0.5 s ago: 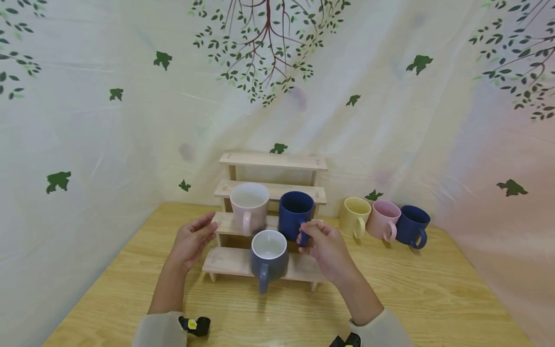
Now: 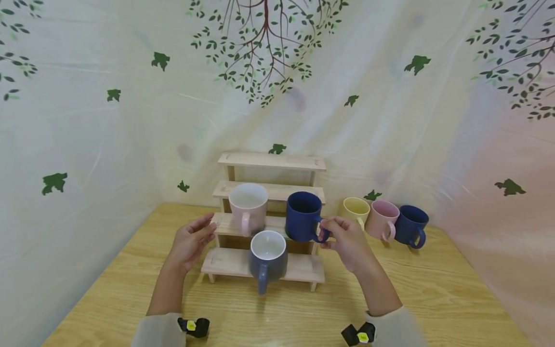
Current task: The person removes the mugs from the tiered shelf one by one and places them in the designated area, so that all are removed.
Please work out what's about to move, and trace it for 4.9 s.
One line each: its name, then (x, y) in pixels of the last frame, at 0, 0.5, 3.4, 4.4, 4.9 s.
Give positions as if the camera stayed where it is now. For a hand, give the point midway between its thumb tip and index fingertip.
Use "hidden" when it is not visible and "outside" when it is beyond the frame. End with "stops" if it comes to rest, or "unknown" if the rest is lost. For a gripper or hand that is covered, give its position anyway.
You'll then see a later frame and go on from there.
navy blue mug: (304, 216) (329, 208) (438, 257) stops
right hand: (321, 225) (352, 217) (461, 272) (456, 274) (466, 271)

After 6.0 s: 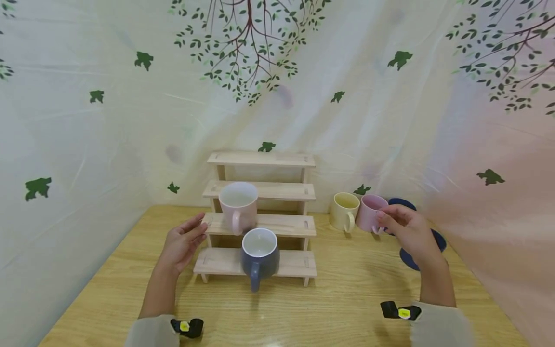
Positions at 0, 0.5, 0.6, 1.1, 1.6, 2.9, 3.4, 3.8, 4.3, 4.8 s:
pale pink mug with white inside: (238, 206) (238, 206) (238, 206) (238, 206) (238, 206) (238, 206) (238, 206) (239, 205) (239, 206) (219, 212)
right hand: (378, 215) (326, 214) (315, 216) (276, 225) (254, 229) (237, 224) (234, 228) (230, 230) (236, 222) (239, 223)

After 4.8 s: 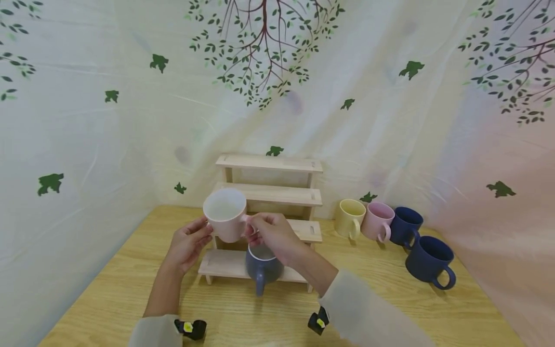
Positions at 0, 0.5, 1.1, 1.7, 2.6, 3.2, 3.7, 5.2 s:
pale pink mug with white inside: (226, 214) (235, 203) (278, 184) (328, 178) (384, 214) (397, 242) (398, 253) (399, 250)
right hand: (247, 226) (257, 217) (299, 201) (348, 198) (394, 232) (409, 261) (410, 273) (410, 267)

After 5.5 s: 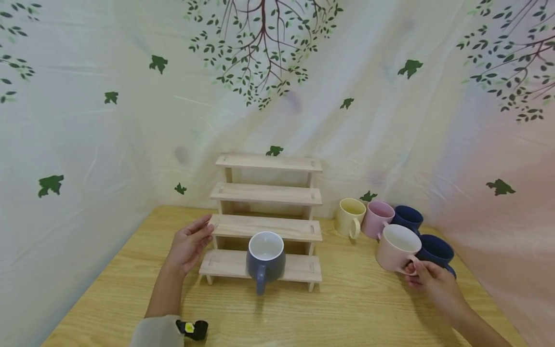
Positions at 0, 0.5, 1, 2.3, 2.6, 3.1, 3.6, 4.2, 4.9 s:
right hand: (411, 265) (417, 246) (378, 233) (290, 279) (279, 291) (266, 296) (261, 294) (268, 289) (289, 279)

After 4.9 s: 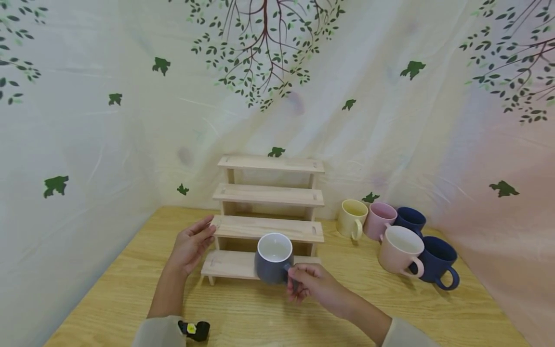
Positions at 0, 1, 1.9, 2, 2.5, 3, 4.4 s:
gray mug with white inside: (274, 257) (298, 258) (344, 241) (349, 239) (362, 237) (364, 247) (363, 251)
right hand: (291, 280) (326, 269) (376, 255) (381, 254) (389, 253) (385, 258) (372, 267)

